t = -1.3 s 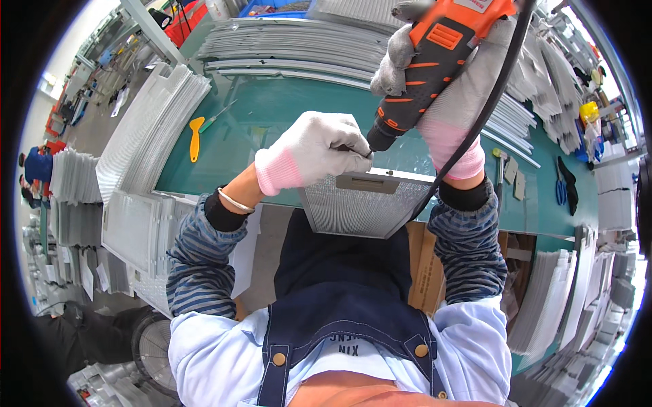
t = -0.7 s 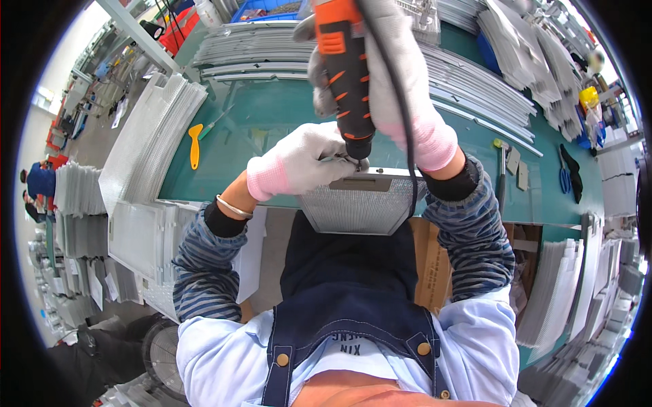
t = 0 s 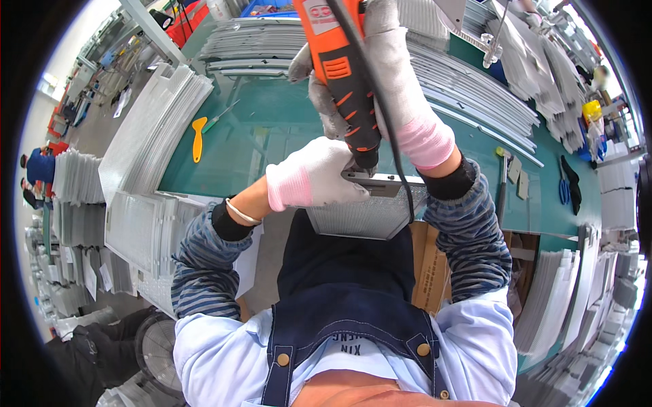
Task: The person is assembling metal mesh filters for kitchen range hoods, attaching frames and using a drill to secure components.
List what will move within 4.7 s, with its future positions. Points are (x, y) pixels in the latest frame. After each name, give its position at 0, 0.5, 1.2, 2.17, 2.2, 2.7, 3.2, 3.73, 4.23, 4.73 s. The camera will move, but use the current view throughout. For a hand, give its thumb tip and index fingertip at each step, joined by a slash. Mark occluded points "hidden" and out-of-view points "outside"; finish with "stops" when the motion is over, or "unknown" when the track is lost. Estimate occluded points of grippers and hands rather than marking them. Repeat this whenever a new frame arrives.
orange and black corded drill: (341, 71) (353, 70) (377, 72) (465, 81) (483, 85) (540, 289) (473, 295) (464, 307) stops
framed metal mesh filter: (362, 208) (363, 208) (366, 208) (366, 208) (367, 209) (391, 208) (365, 183) (369, 197) (367, 186) (389, 224)
left hand: (363, 194)/(359, 171) (360, 190)/(349, 174) (360, 187)/(356, 177) (374, 181)/(374, 174) (376, 180)/(376, 173) (387, 175)/(389, 169) (380, 108)/(361, 93) (358, 123)/(353, 117) (353, 112)/(347, 102) (358, 214)/(356, 187)
right hand: outside/(302, 70) outside/(309, 44) (426, 16)/(331, 59) (538, 66)/(411, 26) (554, 80)/(436, 27) (546, 292)/(534, 280) (473, 300)/(474, 310) (444, 162)/(443, 152) (436, 141)/(425, 137) (426, 231)/(421, 221)

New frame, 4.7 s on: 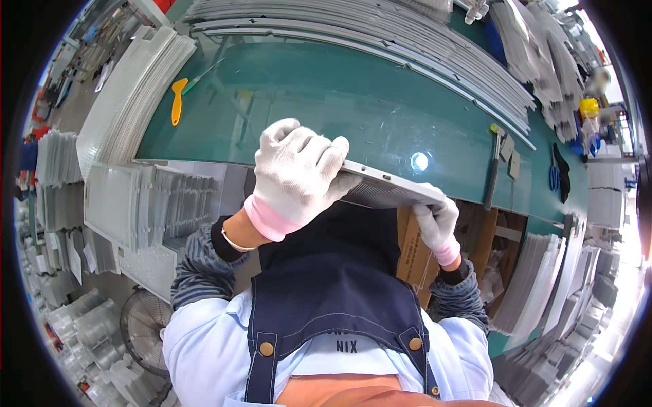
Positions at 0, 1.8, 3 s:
framed metal mesh filter: (379, 189) (381, 176) (381, 179)
black power driver with gray feeder housing: (475, 9) outside (375, 31)
left hand: (347, 177)/(347, 146) (371, 156)/(365, 125) (367, 156)/(370, 128)

